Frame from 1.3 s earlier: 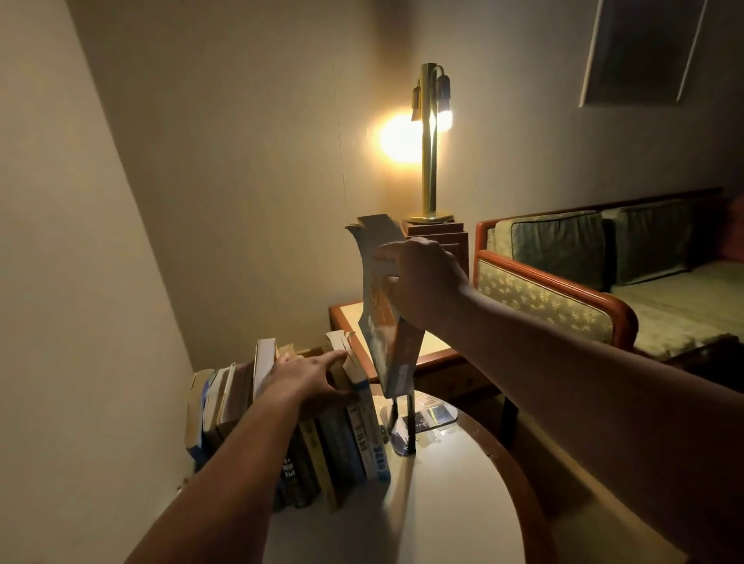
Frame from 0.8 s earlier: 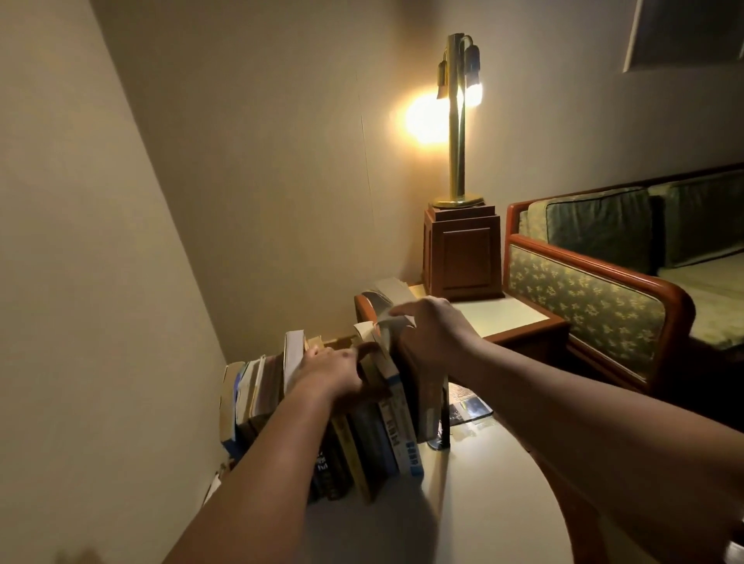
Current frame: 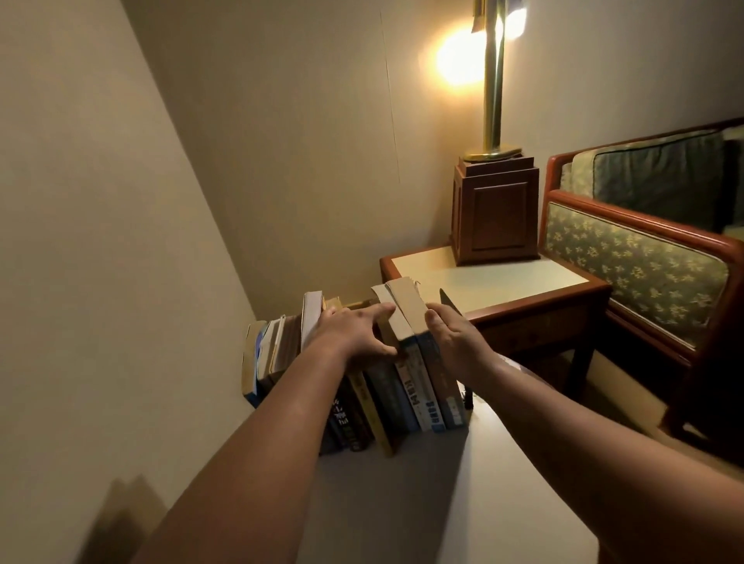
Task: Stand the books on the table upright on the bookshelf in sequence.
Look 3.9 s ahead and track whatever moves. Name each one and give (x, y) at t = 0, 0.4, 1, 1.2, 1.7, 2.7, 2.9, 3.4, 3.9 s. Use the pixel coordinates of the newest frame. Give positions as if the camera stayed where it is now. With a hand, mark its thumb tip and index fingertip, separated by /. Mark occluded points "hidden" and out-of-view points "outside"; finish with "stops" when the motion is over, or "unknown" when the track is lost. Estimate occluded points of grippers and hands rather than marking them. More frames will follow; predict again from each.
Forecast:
thick blue and orange paperback book: (428, 355) (429, 351) (429, 346) (427, 341) (428, 338) stops
left hand: (401, 348)/(392, 300) (396, 345)/(393, 298) (414, 342)/(410, 312) (400, 470)/(428, 438) (366, 446)/(389, 419) (345, 450)/(374, 421) (347, 445)/(372, 419) (361, 442)/(385, 413) (369, 448)/(390, 409)
right hand: (427, 310)/(418, 305) (450, 373)/(436, 362) (452, 380)/(438, 367) (443, 395)/(447, 371) (425, 395)/(443, 369) (400, 402)/(441, 367) (400, 403)/(443, 367) (423, 402)/(437, 372) (428, 402)/(437, 373)

